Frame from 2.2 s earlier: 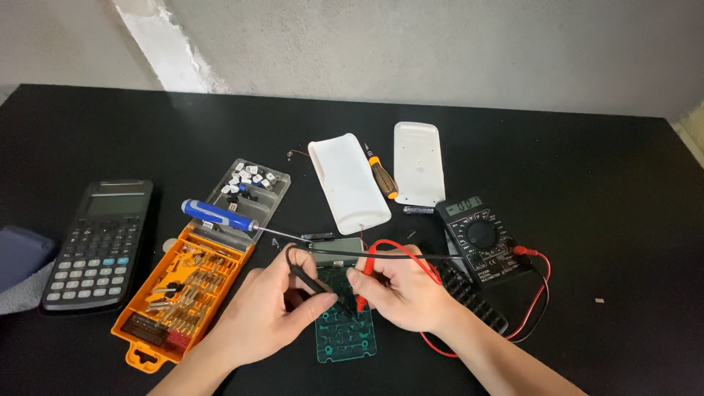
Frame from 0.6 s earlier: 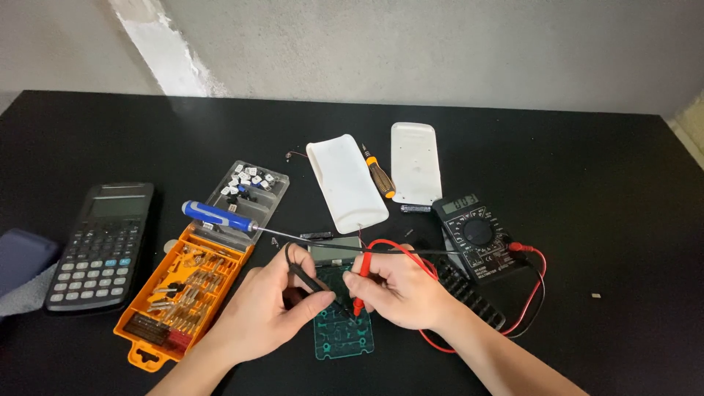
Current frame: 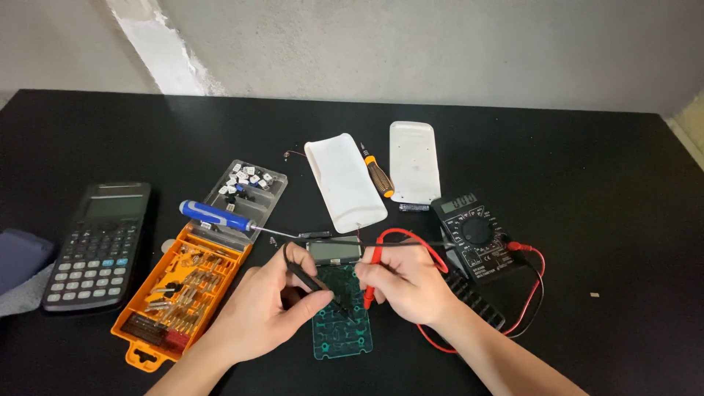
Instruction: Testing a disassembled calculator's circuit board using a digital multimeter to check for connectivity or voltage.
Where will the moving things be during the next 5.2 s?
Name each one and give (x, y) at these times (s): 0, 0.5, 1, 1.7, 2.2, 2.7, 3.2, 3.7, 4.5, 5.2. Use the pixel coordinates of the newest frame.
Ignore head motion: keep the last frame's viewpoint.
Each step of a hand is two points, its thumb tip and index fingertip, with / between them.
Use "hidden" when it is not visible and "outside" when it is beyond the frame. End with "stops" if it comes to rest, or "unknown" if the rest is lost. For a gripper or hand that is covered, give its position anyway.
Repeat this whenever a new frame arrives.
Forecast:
red test probe with lead: (372, 277) (368, 280) (368, 281) (368, 280) (368, 283) (368, 282) (373, 260) stops
black test probe with lead: (315, 286) (318, 288) (318, 287) (317, 287) (317, 287) (316, 287) (293, 277) (307, 284) (308, 279) (308, 277)
left hand: (329, 298)/(310, 279) (328, 298)/(326, 290) (327, 296)/(323, 289) (327, 296)/(323, 288) (328, 295)/(324, 288) (328, 295)/(323, 289) (307, 285)/(309, 278) (317, 291)/(312, 279) (316, 286)/(312, 274) (316, 285)/(311, 273)
right hand: (359, 268)/(362, 289) (354, 269)/(362, 295) (353, 270)/(361, 294) (353, 270)/(362, 294) (354, 273)/(363, 297) (353, 273)/(362, 296) (363, 254)/(362, 277) (363, 248)/(363, 274) stops

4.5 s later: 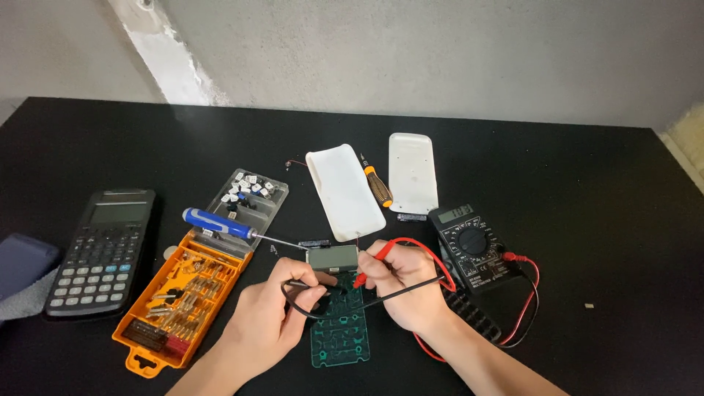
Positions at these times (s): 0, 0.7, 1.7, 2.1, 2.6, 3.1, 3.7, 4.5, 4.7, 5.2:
black digital multimeter: (473, 244) (473, 244) (462, 241) (449, 232) (479, 245) (506, 237) (508, 244) (598, 257) (591, 257) (591, 252)
red test probe with lead: (372, 267) (372, 267) (483, 203) (485, 196) (512, 190) (519, 183) (517, 181) hidden hidden hidden
black test probe with lead: (309, 286) (309, 285) (426, 195) (442, 265) (466, 272) (481, 269) (476, 270) (568, 285) stops
gray rubber keypad membrane: (445, 256) (445, 256) hidden hidden (478, 280) (496, 280) (496, 288) (594, 298) (586, 299) (590, 303)
left hand: (317, 293)/(312, 282) (317, 292)/(312, 281) (418, 242)/(391, 208) (446, 251)/(422, 233) (474, 237)/(460, 231) (504, 240)/(476, 228) (512, 238)/(468, 226) (602, 231)/(560, 234) (581, 234)/(549, 240) (543, 258)/(531, 246)
right hand: (363, 256)/(365, 282) (363, 256)/(364, 281) (449, 266)/(464, 224) (449, 268)/(464, 216) (478, 262)/(487, 209) (501, 247)/(499, 208) (499, 247)/(502, 211) (576, 262)/(574, 220) (575, 264)/(574, 226) (579, 258)/(585, 221)

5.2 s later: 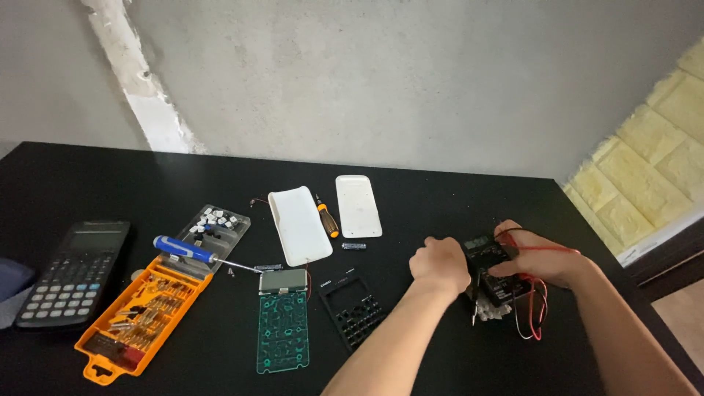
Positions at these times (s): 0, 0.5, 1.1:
black test probe with lead: (476, 297) (469, 282) (483, 296)
gray rubber keypad membrane: (489, 308) (408, 250) (316, 334)
left hand: (456, 274)/(450, 266) (424, 230)/(404, 235) (296, 316)/(272, 320)
right hand: (486, 274)/(491, 245) (494, 269)/(495, 246) (499, 247)/(503, 233)

